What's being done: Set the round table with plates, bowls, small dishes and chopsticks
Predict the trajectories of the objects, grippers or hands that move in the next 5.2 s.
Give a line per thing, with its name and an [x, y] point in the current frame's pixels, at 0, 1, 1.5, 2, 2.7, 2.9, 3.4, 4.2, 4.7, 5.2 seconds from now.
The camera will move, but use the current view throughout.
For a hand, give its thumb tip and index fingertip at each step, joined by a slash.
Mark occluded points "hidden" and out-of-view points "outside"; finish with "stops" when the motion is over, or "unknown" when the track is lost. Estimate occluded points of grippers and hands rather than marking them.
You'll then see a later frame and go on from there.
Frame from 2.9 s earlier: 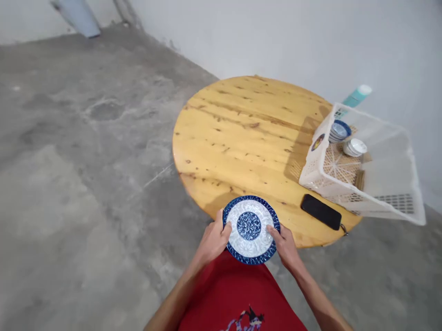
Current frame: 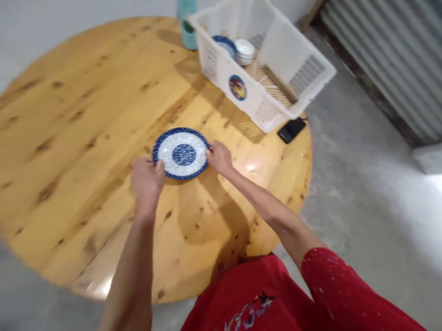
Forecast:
blue and white plate: [182, 154] [239, 179] [260, 198] [254, 195] [252, 202] stops
left hand: [162, 162]/[158, 165] [212, 183]/[210, 180] [240, 194]/[239, 195] [233, 191]/[232, 192] [232, 197]/[230, 198] [235, 200]/[232, 204] [234, 201]/[232, 207] [238, 202]/[234, 210] [235, 203]/[234, 210] [227, 216]/[227, 216]
right hand: [206, 150]/[209, 148] [265, 187]/[266, 188] [282, 210]/[283, 210] [275, 207]/[276, 206] [275, 213]/[275, 213] [282, 212]/[279, 214] [274, 211]/[272, 214] [309, 209]/[305, 212] [281, 207]/[279, 208] [286, 214]/[281, 212]

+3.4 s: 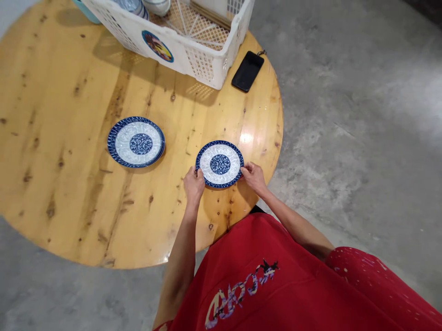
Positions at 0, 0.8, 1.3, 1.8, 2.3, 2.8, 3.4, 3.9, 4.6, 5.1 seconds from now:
left hand: [200, 171]/[198, 177] [202, 171]/[200, 179] [201, 172]/[201, 179] [195, 186]/[198, 186] [189, 250]/[192, 246] [138, 314]/[145, 303] [109, 310]/[119, 298] [84, 246]/[97, 238] [104, 155]/[113, 150] [99, 153]/[98, 150]
right hand: [241, 168]/[241, 171] [274, 153]/[273, 158] [245, 161]/[245, 164] [249, 166]/[250, 166] [239, 181]/[238, 179] [214, 260]/[218, 251] [172, 249]/[178, 240] [168, 164]/[170, 161] [162, 149]/[164, 147] [156, 153]/[156, 149]

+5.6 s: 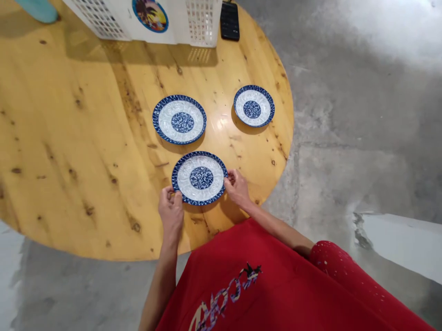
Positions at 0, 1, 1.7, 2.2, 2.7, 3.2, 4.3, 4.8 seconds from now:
blue and white plate: [200, 178] [208, 189] stops
left hand: [181, 191]/[178, 190] [189, 200]/[187, 199] [189, 199]/[188, 198] [186, 196]/[187, 196] [187, 196]/[187, 196] [186, 198]/[187, 197] [179, 262]/[180, 255] [181, 303]/[181, 295]
right hand: [225, 179]/[223, 176] [231, 193]/[229, 189] [232, 192]/[230, 190] [230, 188]/[228, 186] [230, 188]/[228, 186] [230, 189]/[228, 187] [246, 232]/[241, 227] [232, 255]/[228, 250]

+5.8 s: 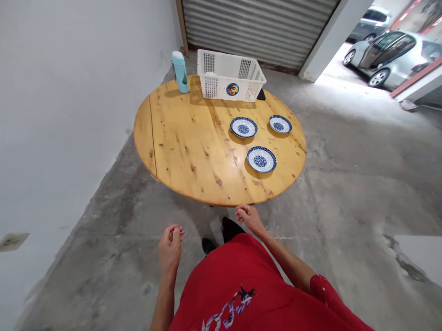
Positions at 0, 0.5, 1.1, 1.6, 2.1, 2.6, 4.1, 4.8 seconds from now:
blue and white plate: [244, 128] [244, 128] [244, 128] [243, 127] [243, 131] [238, 123] [191, 155] [195, 156]
left hand: [178, 227]/[179, 227] [173, 206]/[173, 208] [207, 145]/[206, 150] [232, 125]/[231, 128] unknown
right hand: [239, 210]/[236, 210] [249, 153]/[248, 153] [257, 133]/[258, 132] [255, 131]/[255, 133] [258, 132]/[255, 134] [251, 134]/[252, 130] [193, 169]/[197, 169] [200, 172]/[203, 171]

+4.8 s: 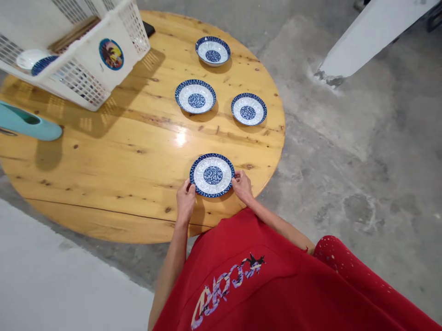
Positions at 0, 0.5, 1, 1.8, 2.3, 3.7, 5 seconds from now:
left hand: [195, 185]/[199, 180] [197, 185]/[199, 180] [195, 185]/[198, 181] [196, 185]/[199, 181] [195, 183]/[199, 179] [173, 204]/[175, 199] [192, 198]/[193, 194]
right hand: [233, 179]/[232, 175] [233, 180]/[233, 175] [232, 181]/[232, 177] [233, 179]/[233, 176] [232, 176]/[234, 173] [260, 196]/[260, 195] [229, 128]/[228, 128]

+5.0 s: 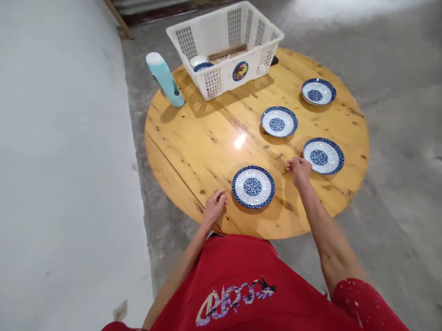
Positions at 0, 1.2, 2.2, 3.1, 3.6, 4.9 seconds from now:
blue and white plate: [278, 122] [245, 137] [181, 128] [188, 130] [185, 128] [180, 126]
left hand: [226, 195]/[227, 193] [211, 165]/[214, 164] [177, 137]/[174, 141] [176, 138]/[177, 142] [174, 136]/[173, 140] [173, 135]/[173, 140]
right hand: [293, 160]/[293, 160] [260, 151]/[258, 150] [197, 145]/[198, 145] [196, 148]/[195, 148] [194, 147]/[194, 147] [188, 142]/[191, 147]

